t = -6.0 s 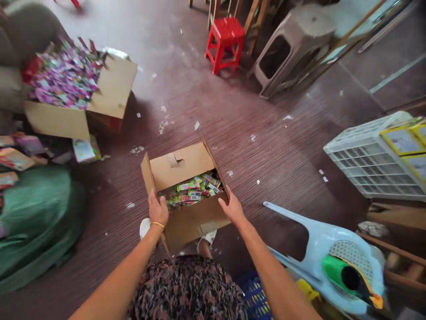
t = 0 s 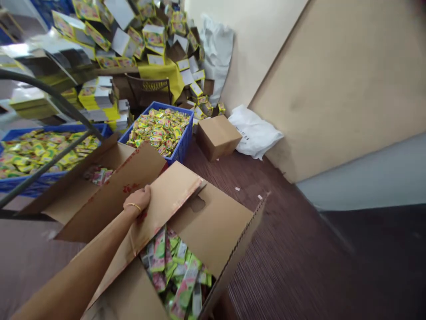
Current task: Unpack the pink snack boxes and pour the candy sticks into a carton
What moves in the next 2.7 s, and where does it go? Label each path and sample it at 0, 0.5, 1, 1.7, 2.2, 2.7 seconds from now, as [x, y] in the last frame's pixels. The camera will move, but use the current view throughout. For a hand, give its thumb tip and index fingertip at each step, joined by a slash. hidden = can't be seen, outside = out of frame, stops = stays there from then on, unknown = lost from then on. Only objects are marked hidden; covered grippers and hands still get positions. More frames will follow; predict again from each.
cardboard carton of green candy sticks: [178, 249] [172, 227] [171, 222] [174, 206] [182, 212] [190, 217]
green and pink candy stick: hidden [225, 215] [225, 215] [225, 215] [231, 228] [249, 238]
left hand: [147, 186]/[145, 194] [154, 230]/[153, 223] [193, 207]/[195, 194] [187, 213]/[183, 205] unknown

